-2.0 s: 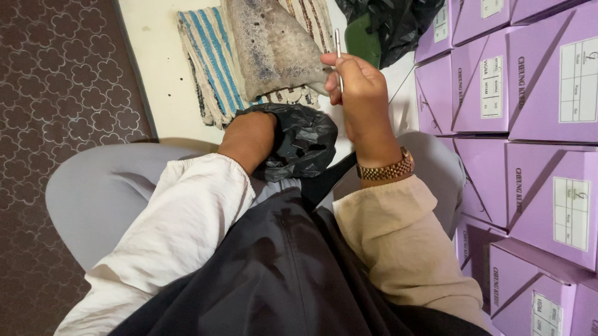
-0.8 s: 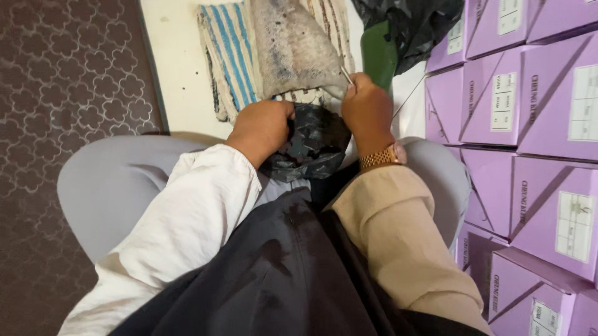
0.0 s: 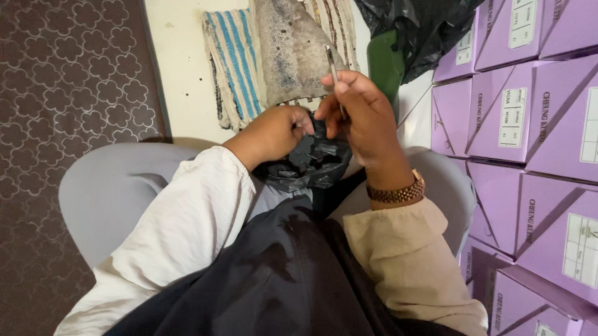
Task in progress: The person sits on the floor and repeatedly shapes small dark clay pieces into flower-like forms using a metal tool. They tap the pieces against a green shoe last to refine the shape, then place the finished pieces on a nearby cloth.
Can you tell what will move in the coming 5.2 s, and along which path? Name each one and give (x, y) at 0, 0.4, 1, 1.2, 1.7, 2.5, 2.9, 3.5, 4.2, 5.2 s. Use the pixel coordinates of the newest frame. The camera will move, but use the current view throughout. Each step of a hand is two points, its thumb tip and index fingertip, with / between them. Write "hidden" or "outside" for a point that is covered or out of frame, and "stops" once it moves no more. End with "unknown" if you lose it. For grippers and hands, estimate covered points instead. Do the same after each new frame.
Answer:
thin metal punch tool: (334, 77) (334, 71) (334, 76) (333, 80) (346, 85) (347, 86) (329, 102) (333, 67) (313, 59) (299, 67)
dark brown flower-shaped piece: hidden hidden hidden hidden hidden (294, 123) (299, 92) (273, 59) (281, 71) (281, 73)
dark gray flower-shaped piece: (317, 133) (314, 137) (308, 139) (306, 137) (309, 101) (313, 87) (296, 150) stops
left hand: (302, 133)/(309, 131) (300, 147)/(310, 139) (298, 134)/(304, 131) (294, 134)/(304, 128) (296, 102)/(296, 93) (285, 126)/(289, 112) (286, 86)/(296, 78) (268, 64)/(265, 44) (270, 76)/(268, 57) (277, 93)/(268, 62)
right hand: (342, 84)/(325, 83) (342, 84)/(326, 80) (332, 89)/(332, 75) (332, 89)/(333, 76) (324, 97)/(323, 90) (322, 92)/(327, 87) (314, 99)/(314, 90) (331, 82)/(331, 64) (309, 62)/(306, 55) (293, 71)/(292, 66)

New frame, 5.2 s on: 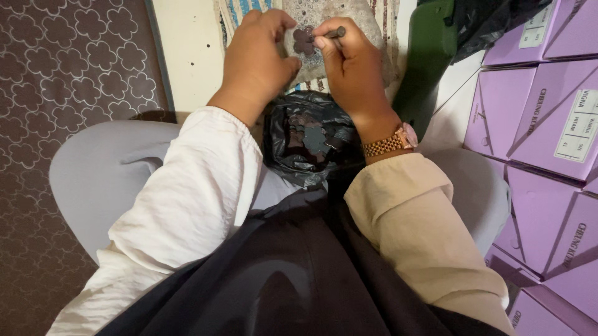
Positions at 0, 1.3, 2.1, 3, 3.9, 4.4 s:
thin metal punch tool: (328, 35) (329, 29) (323, 28) (313, 16) (318, 22) (319, 22)
green shoe last: (427, 50) (427, 50) (427, 50) (428, 51) outside (337, 5)
left hand: (297, 65)/(290, 26) (288, 55)/(276, 18) (311, 42)/(310, 14) (316, 28)/(311, 13) (321, 31)/(318, 20) (320, 30)/(320, 16)
right hand: (319, 40)/(319, 33) (320, 35)/(322, 31) (317, 34)/(320, 23) (413, 71)/(470, 38) (363, 66)/(391, 37) (322, 83)/(366, 29)

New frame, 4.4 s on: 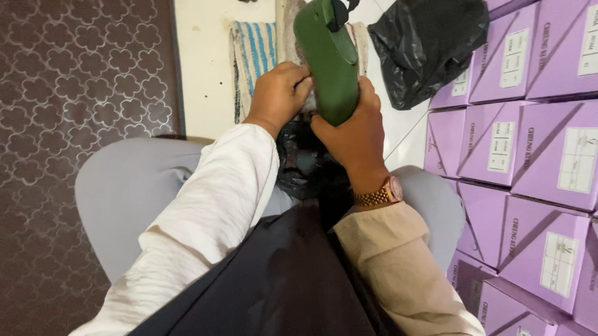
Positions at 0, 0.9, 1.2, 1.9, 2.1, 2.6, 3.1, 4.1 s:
thin metal punch tool: (310, 75) (309, 76) (312, 73) (313, 72) (311, 74) (309, 84) (328, 95) (352, 100)
green shoe last: (330, 63) (335, 61) (359, 43) (397, 76) (393, 100) (379, 102) (386, 97) (386, 97)
dark brown flower-shaped piece: hidden hidden hidden hidden hidden (306, 87) (332, 100) (332, 90)
left hand: (310, 81)/(311, 72) (318, 74)/(313, 69) (315, 79)/(313, 73) (312, 82)/(314, 69) (310, 86)/(311, 71) (307, 86)/(306, 80) (323, 98)/(326, 89) (324, 96)/(325, 89)
right hand: (316, 117)/(348, 81) (322, 119)/(358, 88) (335, 101)/(380, 55) (365, 110)/(403, 91) (371, 129)/(404, 118) (354, 133)/(388, 120) (326, 107)/(336, 86) (340, 95)/(344, 95)

